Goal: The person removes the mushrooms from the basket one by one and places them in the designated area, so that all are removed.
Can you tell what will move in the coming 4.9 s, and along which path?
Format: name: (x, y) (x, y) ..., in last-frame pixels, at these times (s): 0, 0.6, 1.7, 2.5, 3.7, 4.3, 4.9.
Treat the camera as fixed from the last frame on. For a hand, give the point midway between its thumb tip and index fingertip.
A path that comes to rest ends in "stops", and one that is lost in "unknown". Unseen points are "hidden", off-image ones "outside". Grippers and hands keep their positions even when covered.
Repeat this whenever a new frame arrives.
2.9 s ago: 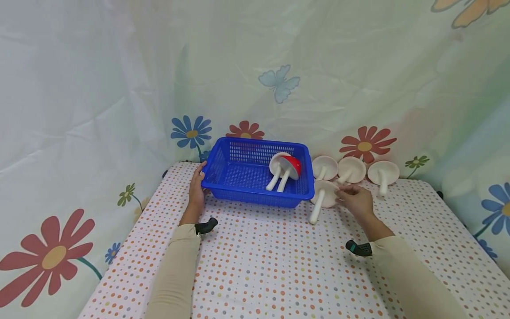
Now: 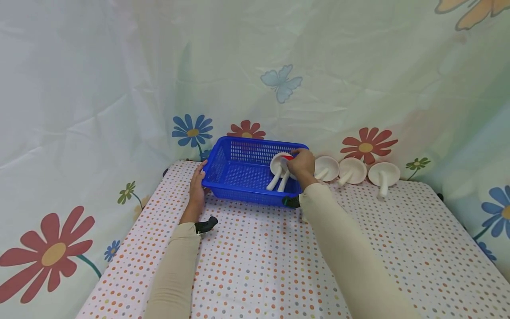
red-capped toy mushroom with white stem: (288, 168) (284, 170) (289, 165) (336, 147) (351, 198) stops
right hand: (301, 158) (299, 160) (307, 150) (365, 134) (382, 190) (380, 194) (385, 191)

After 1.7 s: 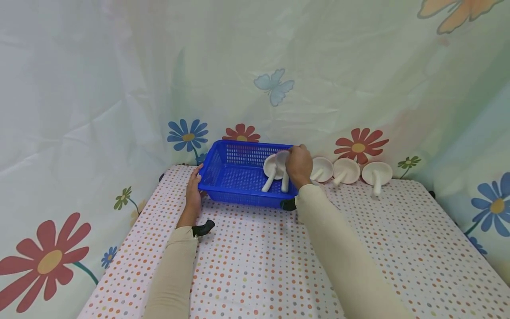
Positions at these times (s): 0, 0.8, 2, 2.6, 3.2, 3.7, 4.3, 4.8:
red-capped toy mushroom with white stem: (284, 167) (329, 148) (345, 198) (344, 199) (347, 197) stops
right hand: (301, 151) (356, 135) (375, 189) (373, 192) (377, 190) (369, 168) (306, 140) (294, 150)

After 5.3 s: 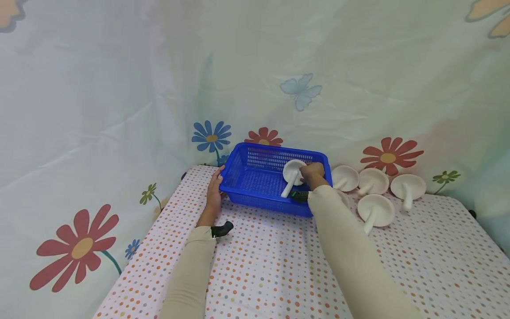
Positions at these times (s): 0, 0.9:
toy mushroom with white stem: (294, 175) (300, 165)
right hand: (314, 165) (321, 155)

